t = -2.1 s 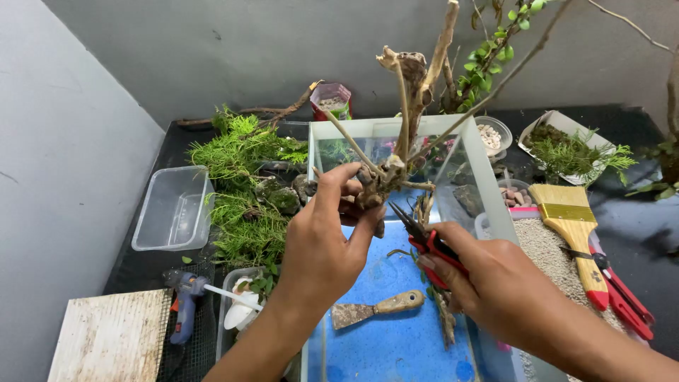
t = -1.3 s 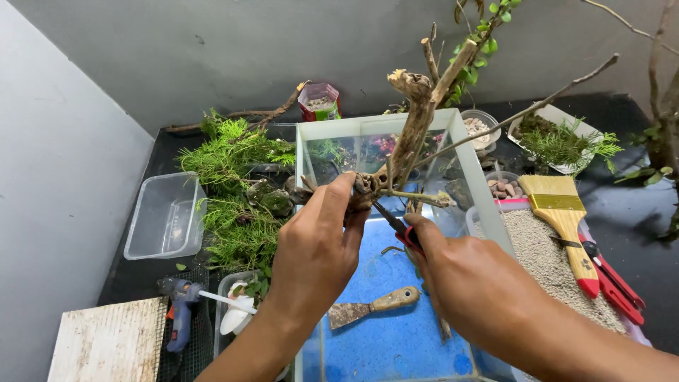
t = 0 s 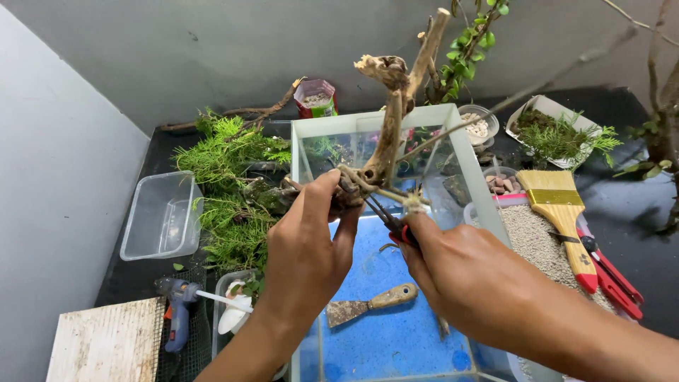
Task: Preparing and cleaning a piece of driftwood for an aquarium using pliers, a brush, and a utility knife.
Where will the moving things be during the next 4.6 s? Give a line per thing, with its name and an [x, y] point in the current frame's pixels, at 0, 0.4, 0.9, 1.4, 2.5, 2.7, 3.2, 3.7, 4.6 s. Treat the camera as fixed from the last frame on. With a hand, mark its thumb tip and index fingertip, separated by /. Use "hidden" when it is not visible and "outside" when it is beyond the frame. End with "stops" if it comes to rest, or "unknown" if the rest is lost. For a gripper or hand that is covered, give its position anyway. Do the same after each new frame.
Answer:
branched driftwood piece with thin twigs: [382, 154] [361, 147] [348, 144] [343, 134] [364, 141] stops
red and black needle-nose pliers: [398, 228] [389, 220] [389, 222] [418, 235] [405, 234] [397, 235] stops
left hand: [357, 208]/[342, 177] [352, 211]/[332, 175] [359, 207]/[323, 178] [359, 204]/[320, 169] [354, 210]/[330, 184] [359, 211]/[329, 181] [357, 218]/[337, 189] [376, 221]/[340, 196] [369, 221]/[340, 188]
right hand: [400, 253]/[414, 243] [397, 243]/[405, 239] [396, 247]/[396, 216] [432, 244]/[420, 217] [406, 237]/[426, 245] [401, 237]/[417, 249] [403, 240]/[418, 248] [404, 235]/[417, 236] [402, 236]/[420, 244]

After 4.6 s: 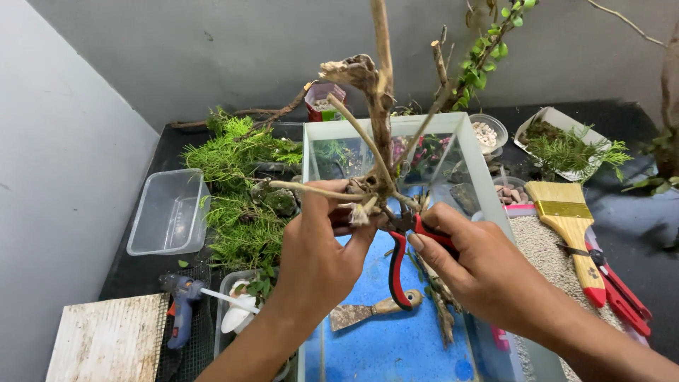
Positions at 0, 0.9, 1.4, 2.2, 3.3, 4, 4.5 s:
branched driftwood piece with thin twigs: [382, 149] [406, 164] [402, 165] [403, 162] [439, 235] [448, 258] [445, 261]
red and black needle-nose pliers: [408, 236] [416, 252] [421, 257] [410, 262] [482, 199] [474, 211] [466, 216]
left hand: [380, 224]/[353, 190] [369, 214]/[353, 193] [364, 213]/[345, 190] [362, 213]/[348, 189] [376, 228]/[387, 206] [378, 233]/[400, 224] [381, 247]/[402, 224]
right hand: [412, 240]/[430, 249] [418, 245]/[424, 267] [421, 252]/[419, 275] [413, 258]/[405, 283] [474, 231]/[485, 198] [477, 226]/[470, 208] [471, 232]/[465, 209]

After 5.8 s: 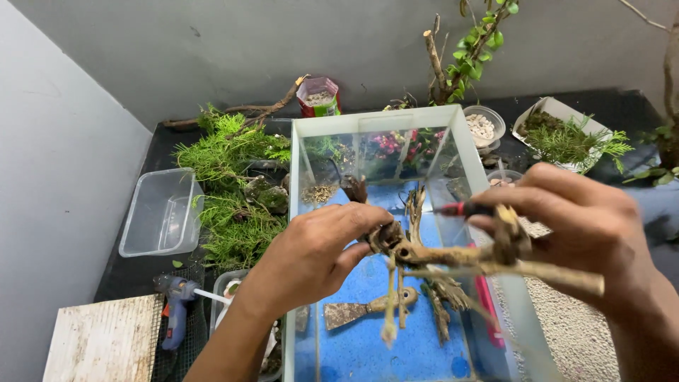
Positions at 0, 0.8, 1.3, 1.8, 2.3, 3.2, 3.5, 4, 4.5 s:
branched driftwood piece with thin twigs: [433, 257] [422, 225] [402, 178] [411, 185] [418, 191] [417, 216] [417, 219] [421, 225] [434, 249]
red and black needle-nose pliers: [469, 210] [635, 162] [571, 175] [668, 213] hidden hidden hidden hidden hidden
wooden paintbrush with red tip: [568, 222] [568, 222] [568, 222] [568, 222] [568, 222] [566, 220] [569, 223] [622, 196] [538, 166]
left hand: [371, 250]/[386, 223] [365, 240]/[372, 205] [363, 229]/[352, 184] [360, 224]/[359, 191] [363, 231]/[363, 195] [362, 236]/[367, 200] [363, 238]/[369, 201] [365, 235]/[368, 199] [351, 244]/[381, 219]
right hand: [469, 237]/[471, 200] [659, 163]/[654, 179] [580, 165]/[587, 150] [647, 216]/[668, 220] [606, 258]/[607, 254] [597, 239]/[539, 225] [601, 236]/[555, 224] [637, 224]/[628, 188] [554, 167]/[567, 145]

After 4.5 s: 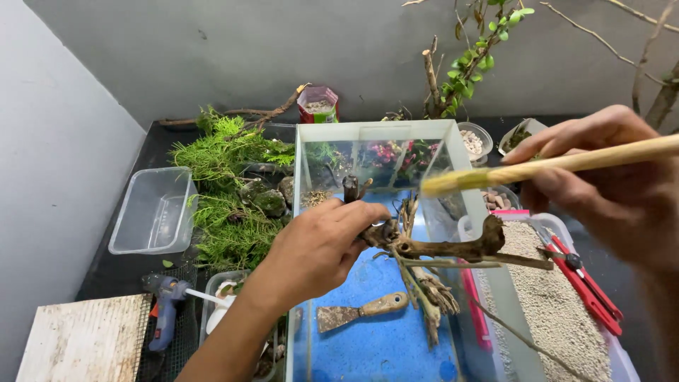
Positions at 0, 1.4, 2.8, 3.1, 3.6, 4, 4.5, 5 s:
branched driftwood piece with thin twigs: [433, 249] [435, 263] [434, 216] [425, 202] [416, 189] [413, 203] [422, 224] [418, 208]
wooden paintbrush with red tip: [536, 170] [496, 216] [531, 145] [527, 130] [505, 177] [493, 208] [481, 209] [498, 211]
left hand: [354, 243]/[383, 220] [368, 252]/[392, 231] [367, 245]/[378, 212] [383, 250]/[374, 213] [368, 213]/[362, 189] [361, 210]/[379, 191] [364, 219]/[375, 201] [364, 217]/[372, 194]
right hand: [545, 175]/[556, 156] [480, 236]/[464, 224] [541, 122]/[529, 130] [556, 98]/[536, 112] [532, 148]/[486, 148] [499, 205]/[473, 179] [468, 203]/[452, 189] [496, 220]/[465, 186]

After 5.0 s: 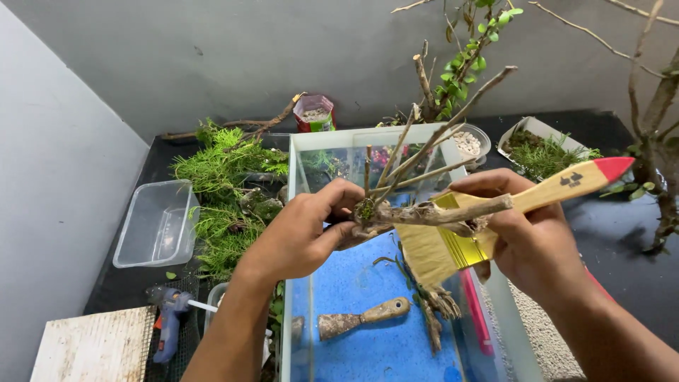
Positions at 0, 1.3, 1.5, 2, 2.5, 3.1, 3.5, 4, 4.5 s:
branched driftwood piece with thin twigs: [408, 215] [408, 219] [410, 228] [413, 237] [410, 233] [401, 213] [400, 206] [403, 211] [404, 211]
wooden paintbrush with red tip: [490, 215] [478, 229] [476, 218] [482, 220] [480, 223] [505, 240] [481, 239] [503, 238] [491, 242]
left hand: [355, 226]/[363, 203] [352, 230]/[360, 210] [356, 232]/[367, 211] [356, 235]/[369, 215] [354, 233]/[368, 215] [359, 229]/[371, 208] [359, 226]/[371, 207] [353, 226]/[367, 200] [355, 226]/[367, 203]
right hand: [487, 225]/[455, 192] [455, 227]/[425, 205] [452, 207]/[430, 202] [462, 218]/[435, 206] [455, 225]/[427, 214] [473, 246]/[460, 217] [466, 246]/[461, 222] [471, 240]/[464, 224] [464, 247]/[464, 239]

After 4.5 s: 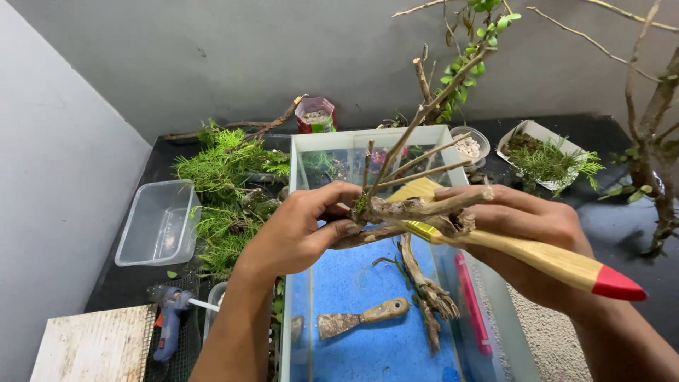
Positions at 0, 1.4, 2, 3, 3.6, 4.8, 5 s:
branched driftwood piece with thin twigs: [403, 210] [407, 235] [410, 248] [412, 247] [350, 217] [400, 214] [401, 216]
wooden paintbrush with red tip: [488, 240] [491, 211] [481, 206] [478, 212] [510, 199] [479, 249] [512, 199]
left hand: [355, 225]/[367, 203] [354, 231]/[366, 206] [360, 234]/[370, 214] [362, 236]/[372, 216] [348, 217]/[355, 197] [354, 226]/[371, 206] [354, 223]/[371, 205]
right hand: [462, 245]/[462, 238] [464, 224]/[456, 208] [463, 212]/[448, 200] [452, 218]/[438, 223] [493, 195]/[479, 201] [477, 240]/[452, 216] [480, 209]/[468, 189]

